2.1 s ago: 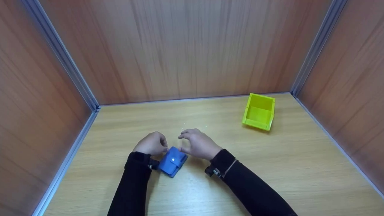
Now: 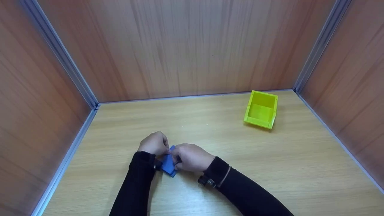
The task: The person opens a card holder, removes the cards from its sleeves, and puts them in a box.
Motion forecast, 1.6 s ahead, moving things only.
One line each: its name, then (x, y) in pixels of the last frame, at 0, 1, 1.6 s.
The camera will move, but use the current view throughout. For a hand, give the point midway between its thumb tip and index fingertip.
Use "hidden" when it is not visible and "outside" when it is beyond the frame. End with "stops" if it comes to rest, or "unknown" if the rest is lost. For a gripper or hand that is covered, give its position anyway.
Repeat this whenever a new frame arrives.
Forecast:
blue card holder: (170, 163) (176, 162) (178, 161)
left hand: (165, 153) (176, 157) (176, 157)
right hand: (175, 167) (184, 168) (185, 167)

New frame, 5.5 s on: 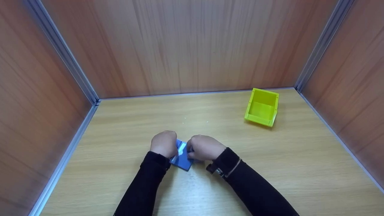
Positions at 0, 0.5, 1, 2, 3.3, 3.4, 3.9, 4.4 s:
blue card holder: (181, 155) (183, 156) (184, 157) (180, 151) (187, 153) stops
blue card: hidden hidden hidden (176, 147) (182, 147) (183, 147) (184, 147) (192, 143)
left hand: (170, 148) (173, 146) (175, 145) (169, 144) (178, 150) stops
right hand: (185, 157) (186, 155) (188, 155) (189, 153) (183, 141) (183, 141) (184, 142) (191, 140)

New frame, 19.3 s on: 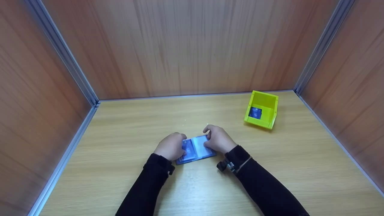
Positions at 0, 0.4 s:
right hand: (201, 139) (193, 142)

